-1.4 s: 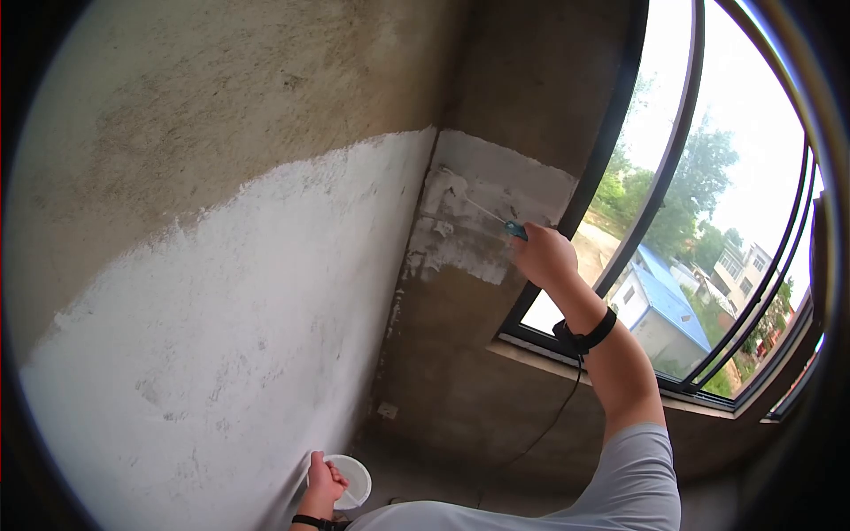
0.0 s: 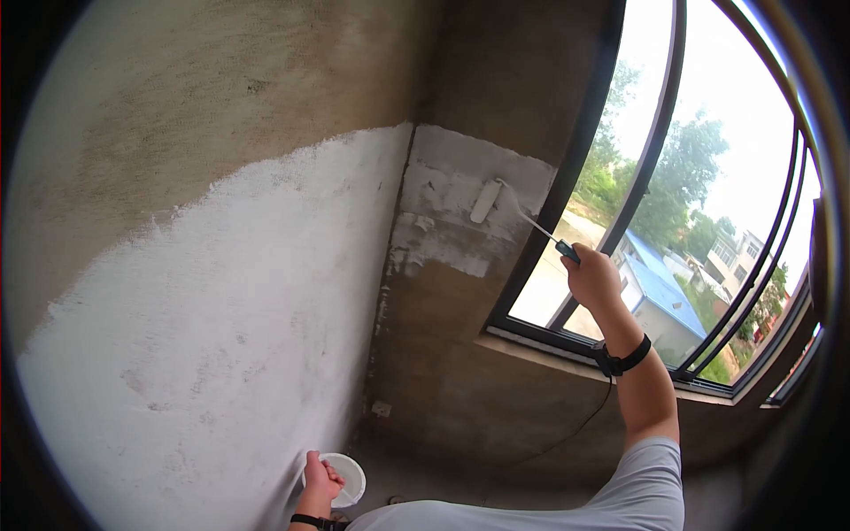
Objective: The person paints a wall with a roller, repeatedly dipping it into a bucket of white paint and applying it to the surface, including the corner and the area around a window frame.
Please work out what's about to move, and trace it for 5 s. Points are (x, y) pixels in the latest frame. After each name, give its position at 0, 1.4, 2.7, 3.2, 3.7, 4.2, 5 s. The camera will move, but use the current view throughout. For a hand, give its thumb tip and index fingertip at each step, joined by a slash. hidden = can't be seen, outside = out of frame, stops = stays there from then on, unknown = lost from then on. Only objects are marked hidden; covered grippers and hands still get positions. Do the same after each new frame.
small paint roller with blue handle: (523, 216) (442, 201) (443, 224) (460, 238) (523, 299) (498, 381) (468, 422)
small white paint bucket: (340, 481) (337, 482) (339, 482) (340, 481) (346, 478) (359, 471) (419, 446)
left hand: (316, 452)/(323, 464) (315, 454)/(321, 466) (314, 455)/(321, 467) (313, 456)/(320, 468) (319, 454)/(326, 466) (333, 446)/(340, 460) (397, 428)/(401, 440)
right hand: (568, 258)/(574, 262) (486, 244)/(497, 241) (491, 262)/(500, 254) (505, 279)/(513, 275) (546, 346)/(552, 336) (523, 416)/(526, 408) (501, 449)/(502, 444)

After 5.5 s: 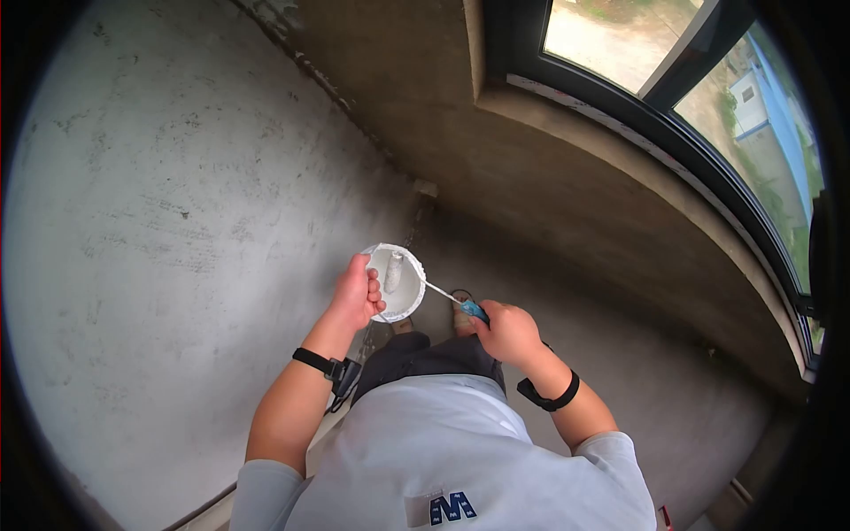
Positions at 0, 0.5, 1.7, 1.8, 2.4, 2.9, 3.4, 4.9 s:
small paint roller with blue handle: (428, 284) (413, 282) (415, 298) (416, 300) (400, 316) (378, 318) (353, 312) (334, 285)
small white paint bucket: (392, 283) (388, 278) (389, 294) (388, 296) (375, 309) (354, 311) (328, 307) (303, 308)
left hand: (367, 256)/(371, 275) (370, 259)/(373, 277) (376, 272)/(379, 290) (373, 274)/(376, 291) (362, 280)/(365, 299) (346, 280)/(349, 298) (321, 277)/(325, 296) (286, 268)/(291, 285)
right hand: (476, 321)/(482, 315) (451, 315)/(464, 312) (448, 331)/(457, 333) (449, 333)/(459, 335) (438, 355)/(441, 354) (409, 357)/(413, 356) (382, 350)/(394, 355) (389, 344)/(386, 322)

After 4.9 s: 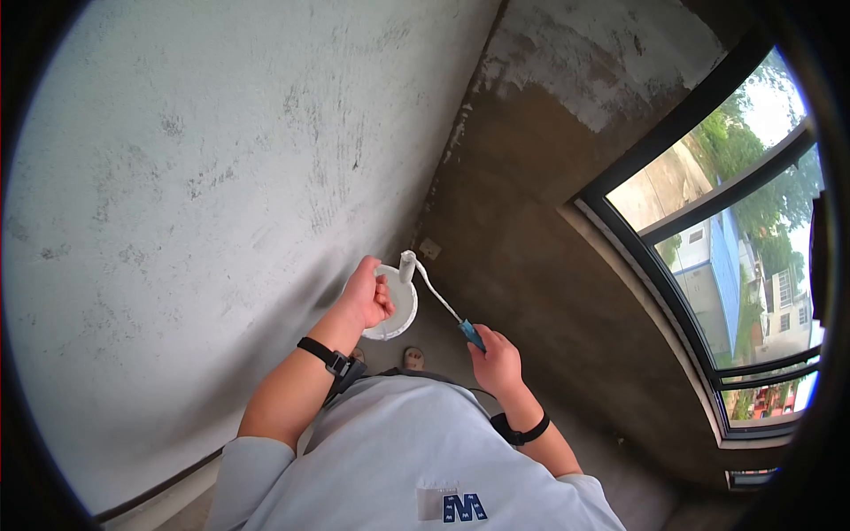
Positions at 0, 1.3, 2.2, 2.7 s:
small paint roller with blue handle: (433, 291) (617, 137) (608, 148) (577, 187)
small white paint bucket: (384, 303) (367, 316) (361, 321) (358, 319)
left hand: (378, 261)/(381, 278) (357, 279)/(359, 294) (350, 287)/(348, 300) (345, 289)/(344, 302)
right hand: (473, 346)/(475, 329) (573, 226)/(579, 213) (550, 208)/(549, 206) (525, 244)/(522, 246)

